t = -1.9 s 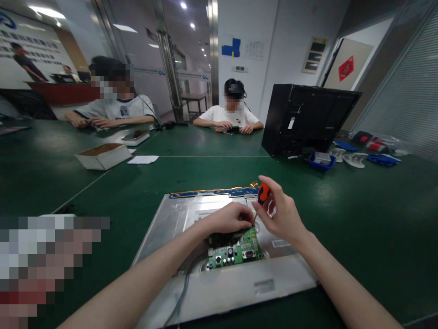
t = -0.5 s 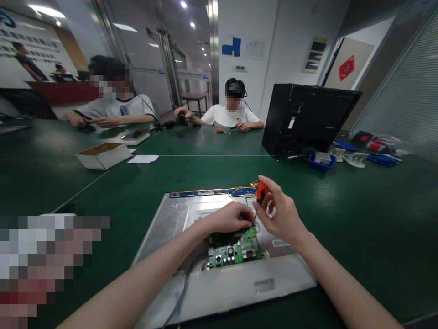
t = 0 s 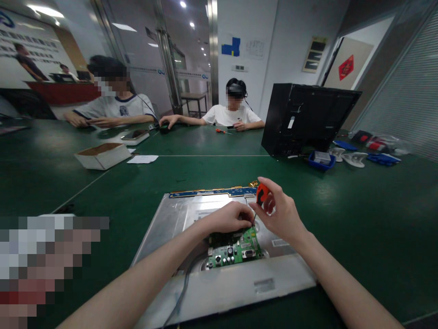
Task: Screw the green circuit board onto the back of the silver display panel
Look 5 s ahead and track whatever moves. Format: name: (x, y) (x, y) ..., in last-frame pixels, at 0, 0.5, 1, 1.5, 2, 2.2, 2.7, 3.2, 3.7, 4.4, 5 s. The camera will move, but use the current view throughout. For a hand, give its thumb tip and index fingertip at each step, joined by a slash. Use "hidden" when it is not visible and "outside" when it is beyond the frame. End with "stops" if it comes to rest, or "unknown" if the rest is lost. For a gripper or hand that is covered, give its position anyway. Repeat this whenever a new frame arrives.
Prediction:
right hand: (254, 204)/(257, 180) (258, 204)/(257, 179) (258, 204)/(257, 179) (257, 202)/(257, 181) (258, 201)/(259, 181) (256, 201)/(258, 183) (260, 201)/(258, 180) (257, 200)/(256, 185) (257, 202)/(263, 188) (262, 199)/(254, 180) (258, 200)/(267, 188)

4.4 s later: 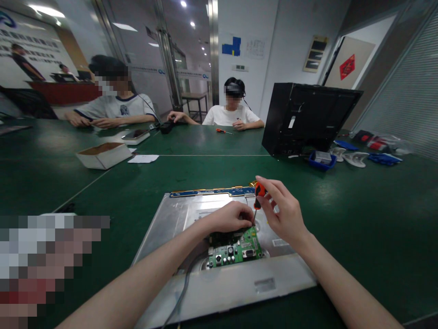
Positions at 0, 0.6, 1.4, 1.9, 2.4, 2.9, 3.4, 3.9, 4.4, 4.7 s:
orange and black screwdriver: (259, 196) (269, 199) (267, 199) (262, 197) (267, 199) (262, 197) (265, 198) (265, 197) (264, 197) (259, 195)
right hand: (262, 198)/(254, 180) (258, 199)/(268, 188) (258, 200)/(266, 186) (262, 199)/(260, 183) (258, 200)/(266, 187) (265, 196)/(258, 183) (258, 201)/(263, 186) (258, 200)/(263, 184) (259, 201)/(261, 185) (262, 198)/(257, 178)

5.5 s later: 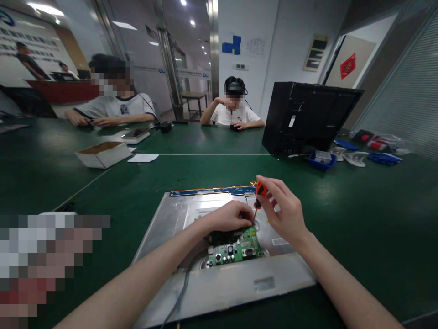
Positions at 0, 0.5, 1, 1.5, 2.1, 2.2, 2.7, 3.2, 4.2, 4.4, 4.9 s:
right hand: (262, 196)/(255, 180) (259, 199)/(267, 185) (263, 197)/(256, 179) (259, 199)/(268, 186) (261, 198)/(260, 179) (257, 201)/(263, 182) (259, 199)/(264, 183) (258, 200)/(267, 184) (259, 199)/(269, 185) (260, 199)/(264, 183) (260, 198)/(270, 184)

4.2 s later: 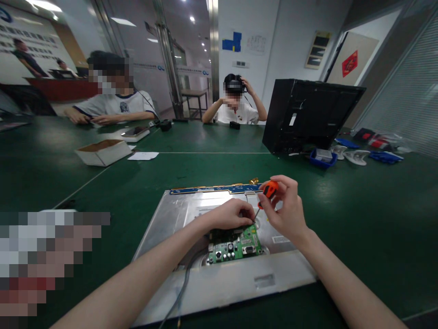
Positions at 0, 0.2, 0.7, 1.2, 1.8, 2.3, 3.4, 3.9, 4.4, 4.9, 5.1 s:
left hand: (250, 223)/(253, 225) (250, 224)/(252, 225) (248, 222)/(251, 225) (248, 223)/(249, 226) (249, 223)/(250, 226) (250, 224)/(249, 225) (253, 223)/(253, 221) (252, 224)/(253, 221) (252, 228)/(250, 224) (211, 198)/(210, 202) (211, 210)/(211, 208)
right hand: (259, 196)/(270, 182) (260, 197)/(265, 181) (260, 196)/(271, 181) (262, 196)/(267, 180) (265, 195)/(260, 177) (261, 195)/(260, 179) (259, 198)/(261, 180) (258, 199)/(260, 179) (262, 197)/(268, 176) stops

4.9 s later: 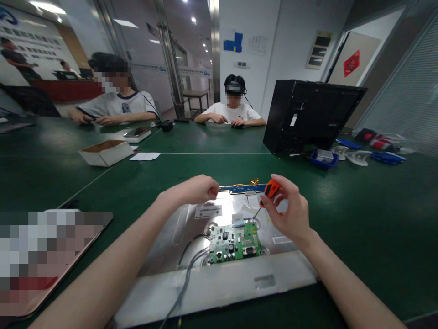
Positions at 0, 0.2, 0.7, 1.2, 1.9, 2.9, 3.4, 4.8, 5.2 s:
orange and black screwdriver: (269, 194) (268, 195) (274, 190) (319, 217) (310, 220) (286, 224) (286, 224) (288, 228) (286, 230)
left hand: (212, 198)/(211, 202) (212, 211)/(212, 209) (219, 211)/(222, 215) (255, 247)/(259, 253) (252, 256)/(261, 250) (262, 279)/(265, 257) (263, 280)/(263, 264) (261, 278)/(261, 271) (261, 278)/(260, 268)
right hand: (264, 197)/(271, 177) (263, 198)/(268, 179) (268, 193)/(274, 173) (311, 220)/(338, 192) (302, 224)/(324, 198) (282, 228)/(294, 203) (283, 228)/(292, 203) (283, 232)/(292, 207) (282, 233)/(292, 208)

